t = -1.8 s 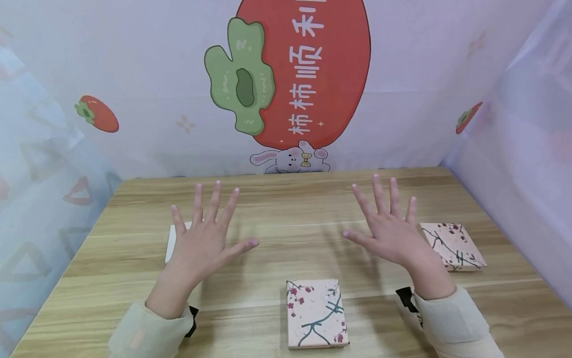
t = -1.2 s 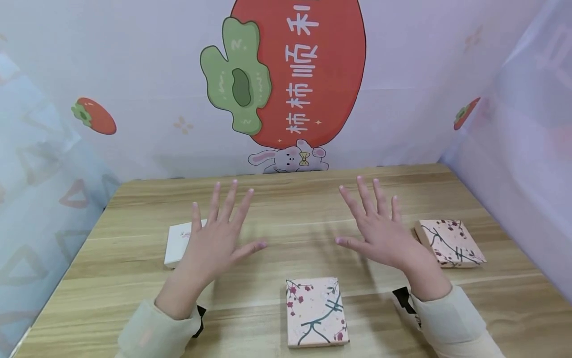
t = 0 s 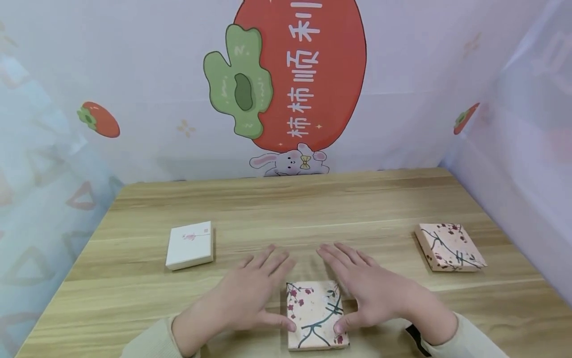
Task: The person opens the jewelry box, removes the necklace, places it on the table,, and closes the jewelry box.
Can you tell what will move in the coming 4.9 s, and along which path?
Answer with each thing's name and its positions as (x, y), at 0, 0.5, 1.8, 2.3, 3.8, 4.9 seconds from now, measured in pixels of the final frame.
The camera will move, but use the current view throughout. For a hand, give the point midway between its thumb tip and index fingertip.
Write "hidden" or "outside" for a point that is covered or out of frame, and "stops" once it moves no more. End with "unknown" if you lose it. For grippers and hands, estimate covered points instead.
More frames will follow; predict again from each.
pink floral box lid: (316, 314) (316, 314) (312, 298) (307, 263) (300, 226) (297, 222)
left hand: (292, 290) (295, 308) (288, 301) (284, 264) (276, 229) (273, 222)
right hand: (320, 285) (319, 307) (316, 300) (311, 264) (304, 228) (300, 226)

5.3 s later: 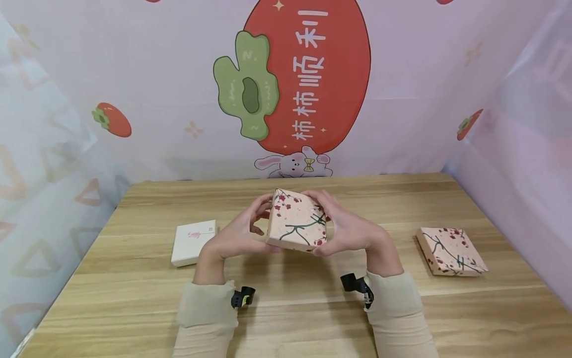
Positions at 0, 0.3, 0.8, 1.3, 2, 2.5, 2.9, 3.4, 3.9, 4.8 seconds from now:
pink floral box lid: (299, 219) (298, 219) (298, 219) (293, 214) (314, 201) (347, 205) (345, 238) (334, 267) (330, 269) (330, 269)
pink jewelry box base: hidden hidden hidden (281, 241) (285, 219) (278, 208) (279, 205) (285, 201) (291, 203) (292, 203)
black foam insert: hidden hidden hidden hidden (276, 217) (278, 206) (279, 204) (285, 200) (291, 202) (291, 203)
thin silver necklace: hidden hidden hidden hidden hidden (288, 205) (289, 202) (294, 198) (300, 201) (300, 202)
left hand: (275, 220) (276, 222) (275, 221) (273, 218) (269, 219) (259, 212) (258, 209) (263, 204) (268, 205) (269, 206)
right hand: (302, 223) (303, 223) (301, 223) (299, 216) (318, 204) (349, 209) (350, 240) (338, 266) (329, 250) (303, 190)

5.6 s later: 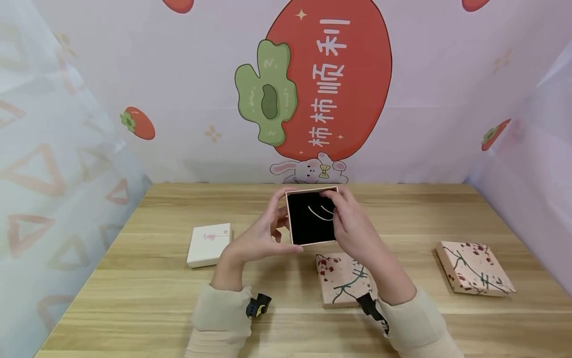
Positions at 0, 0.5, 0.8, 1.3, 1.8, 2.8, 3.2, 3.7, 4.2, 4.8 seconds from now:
pink jewelry box base: (313, 217) (315, 226) (312, 226) (311, 227) (309, 235) (290, 246) (291, 249) (290, 254) (288, 257) (283, 262)
black foam insert: (312, 218) (315, 226) (312, 226) (314, 226) (313, 226) (320, 201) (326, 202) (323, 217) (323, 232) (322, 245)
thin silver necklace: (322, 213) (323, 224) (321, 224) (318, 233) (316, 231) (322, 208) (328, 210) (325, 223) (326, 238) (325, 250)
left hand: (295, 218) (297, 225) (294, 225) (293, 226) (291, 229) (277, 243) (276, 246) (271, 252) (268, 252) (287, 221)
right hand: (323, 202) (328, 216) (327, 218) (327, 214) (327, 211) (337, 184) (344, 185) (338, 199) (335, 213) (333, 223)

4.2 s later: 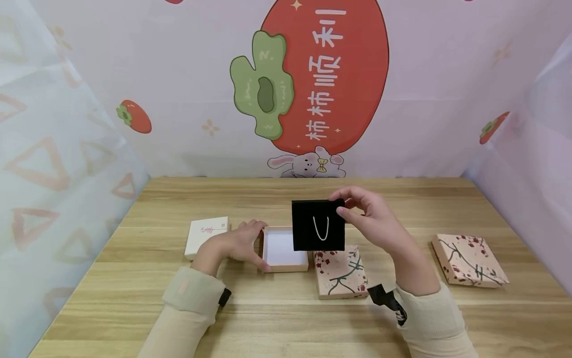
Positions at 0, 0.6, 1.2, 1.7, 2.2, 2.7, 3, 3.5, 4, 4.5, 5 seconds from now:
black foam insert: (318, 225) (317, 237) (314, 229) (311, 231) (305, 229) (302, 227) (302, 227) (305, 228) (304, 242) stops
thin silver necklace: (321, 231) (320, 242) (317, 234) (313, 236) (307, 229) (305, 229) (305, 228) (308, 221) (312, 227) stops
left hand: (264, 245) (283, 214) (292, 220) (294, 224) (290, 222) (291, 219) (292, 218) (292, 219) (292, 230) stops
right hand: (330, 205) (329, 215) (326, 210) (320, 210) (307, 237) (308, 240) (309, 238) (311, 230) (316, 232) (315, 228) (319, 226)

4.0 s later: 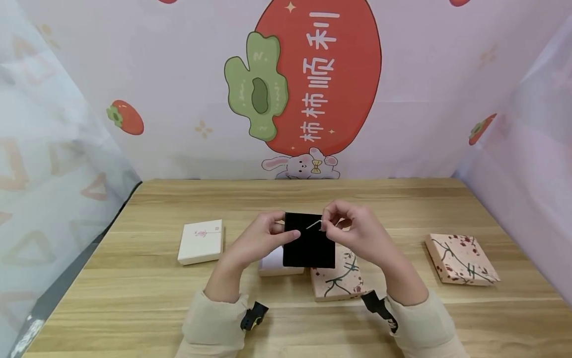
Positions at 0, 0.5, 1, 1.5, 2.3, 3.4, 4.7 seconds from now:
thin silver necklace: (317, 224) (317, 223) (319, 224) (321, 225) (324, 217) (325, 213) (333, 200)
left hand: (296, 229) (297, 231) (296, 233) (297, 235) (292, 237) stops
right hand: (322, 228) (321, 224) (326, 221) (328, 219) (337, 206) (340, 198) (363, 163)

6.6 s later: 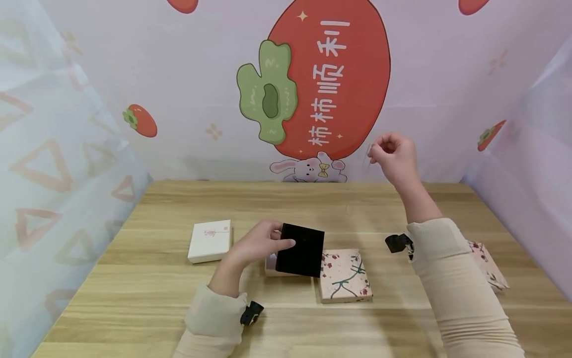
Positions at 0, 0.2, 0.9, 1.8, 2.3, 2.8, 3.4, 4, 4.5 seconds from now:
black foam insert: (300, 250) (298, 251) (303, 253) (308, 256) (308, 256) (310, 257) (295, 248) (271, 236) (256, 232)
thin silver necklace: (364, 179) (369, 180) (385, 199) (387, 207) stops
left hand: (288, 243) (286, 243) (292, 243) (293, 250) (297, 248) (295, 250) (284, 236) (256, 228) (237, 221)
right hand: (370, 146) (376, 150) (402, 173) (421, 198) (428, 209) (434, 209) (403, 170) (354, 171) (313, 206)

